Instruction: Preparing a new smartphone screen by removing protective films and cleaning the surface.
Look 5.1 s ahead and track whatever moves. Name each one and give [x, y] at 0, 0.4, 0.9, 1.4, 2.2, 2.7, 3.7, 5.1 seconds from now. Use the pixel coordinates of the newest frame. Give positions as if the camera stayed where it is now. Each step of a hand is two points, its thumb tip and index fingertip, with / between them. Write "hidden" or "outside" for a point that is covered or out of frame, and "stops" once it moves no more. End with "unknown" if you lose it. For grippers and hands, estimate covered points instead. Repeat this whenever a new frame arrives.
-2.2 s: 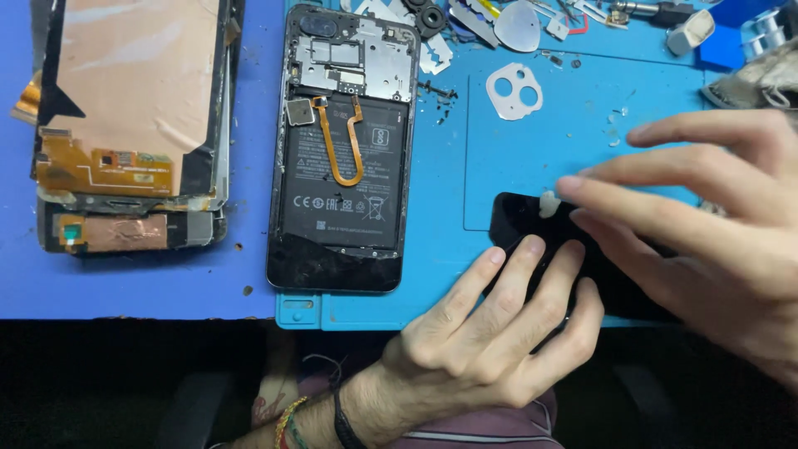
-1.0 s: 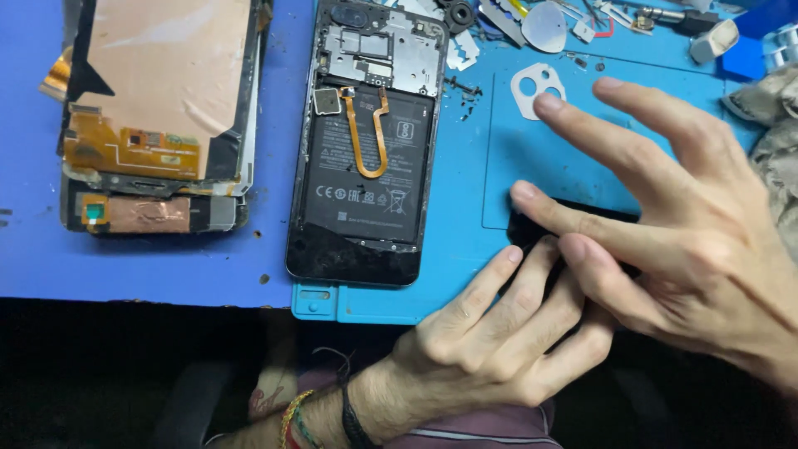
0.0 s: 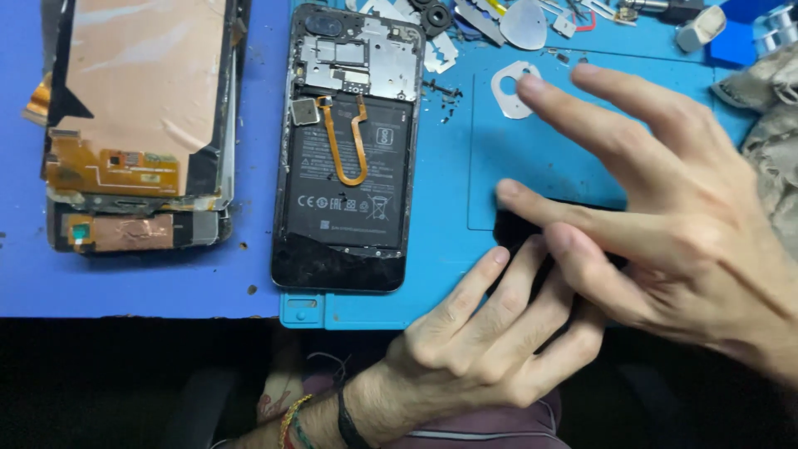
black smartphone screen: [592, 249] [597, 245] [600, 249] [597, 248] [591, 249] [588, 250] [627, 230] [614, 222]
left hand: [588, 311]/[593, 295] [587, 318]/[601, 291] [593, 319]/[609, 298] [591, 321]/[602, 298] [583, 323]/[598, 303] [589, 319]/[587, 311] [609, 303]/[640, 265] [578, 290]/[597, 236]
right hand: [563, 226]/[499, 199] [593, 239]/[516, 215] [580, 238]/[511, 212] [566, 244]/[495, 216] [563, 237]/[490, 214] [549, 239]/[489, 210] [653, 185]/[660, 167] [601, 208]/[533, 170]

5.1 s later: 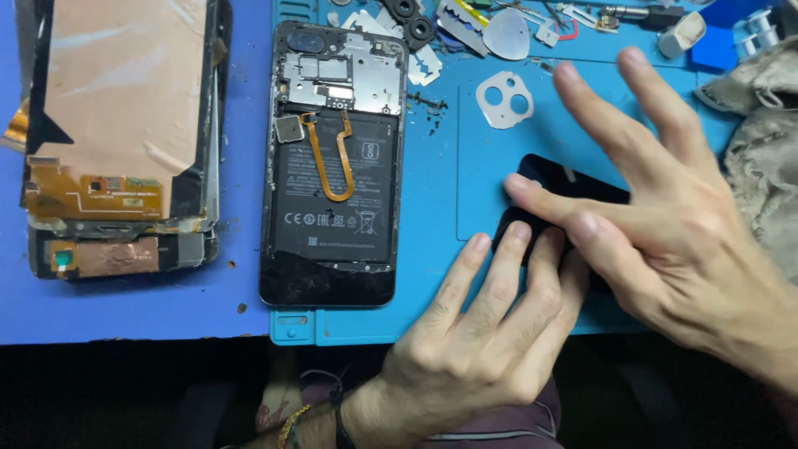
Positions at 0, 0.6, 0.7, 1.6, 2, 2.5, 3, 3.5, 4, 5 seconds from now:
small white cleaning wad: hidden hidden [538, 190] [541, 187] [544, 195] [545, 195] [536, 192] [527, 189] [519, 186] hidden
left hand: [564, 301]/[582, 246] [566, 304]/[585, 248] [567, 299]/[581, 246] [577, 303]/[584, 253] [572, 302]/[585, 251] [572, 303]/[585, 253] [577, 307]/[582, 259] [568, 305]/[571, 266] [566, 298]/[576, 262] [569, 304]/[588, 258]
right hand: [585, 219]/[518, 182] [576, 217]/[511, 184] [581, 232]/[515, 196] [573, 236]/[517, 189] [578, 236]/[524, 206] [592, 238]/[530, 200] [561, 221]/[515, 171] [547, 209]/[509, 163] [556, 198]/[519, 164] [545, 194]/[525, 176]

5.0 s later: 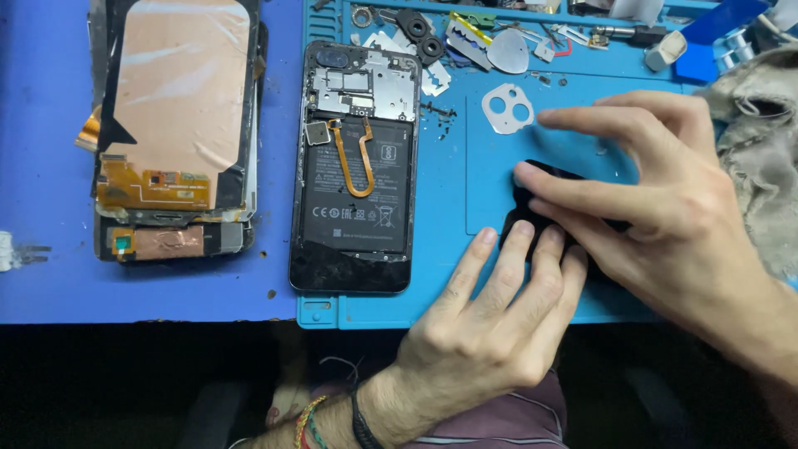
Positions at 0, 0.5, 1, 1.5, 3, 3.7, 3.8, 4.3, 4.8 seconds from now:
small white cleaning wad: hidden hidden [519, 186] [523, 183] [550, 167] [522, 170] [534, 182] [533, 163] [539, 174]
right hand: [540, 193]/[522, 177] [534, 210]/[513, 179] [537, 222]/[516, 195] [536, 224]/[514, 191] [561, 157]/[562, 155] [580, 175]/[497, 174] [605, 185]/[517, 188] [607, 158]/[515, 157] [619, 181]/[526, 181]

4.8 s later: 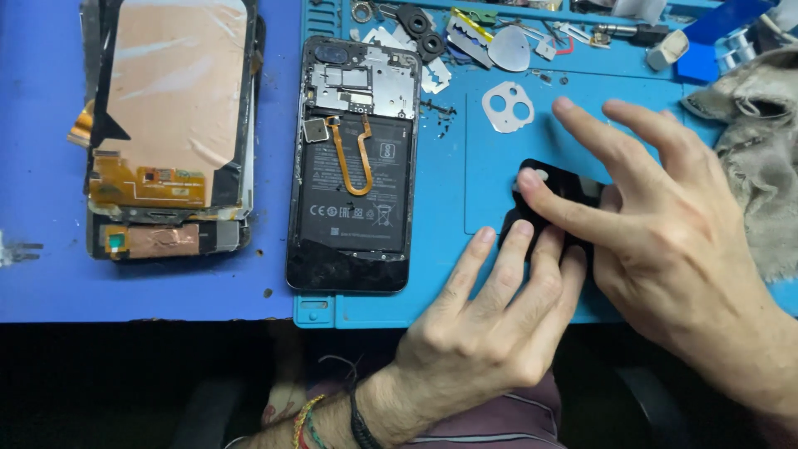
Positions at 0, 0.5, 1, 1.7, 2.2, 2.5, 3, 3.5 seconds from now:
small white cleaning wad: [539, 176] [537, 183] [531, 190] [522, 201] [538, 180] [533, 185] [539, 186] [531, 160]
left hand: [564, 287]/[580, 247] [563, 289]/[580, 246] [563, 290]/[576, 249] [567, 292]/[567, 262] [562, 293]/[578, 253] [564, 284]/[573, 253] [563, 288]/[580, 247] [563, 285]/[565, 256]
right hand: [618, 184]/[525, 183] [603, 209]/[519, 191] [574, 205]/[513, 181] [532, 211]/[529, 192] [551, 160]/[561, 139] [556, 198]/[540, 181] [613, 213]/[540, 198] [566, 177]/[512, 159]

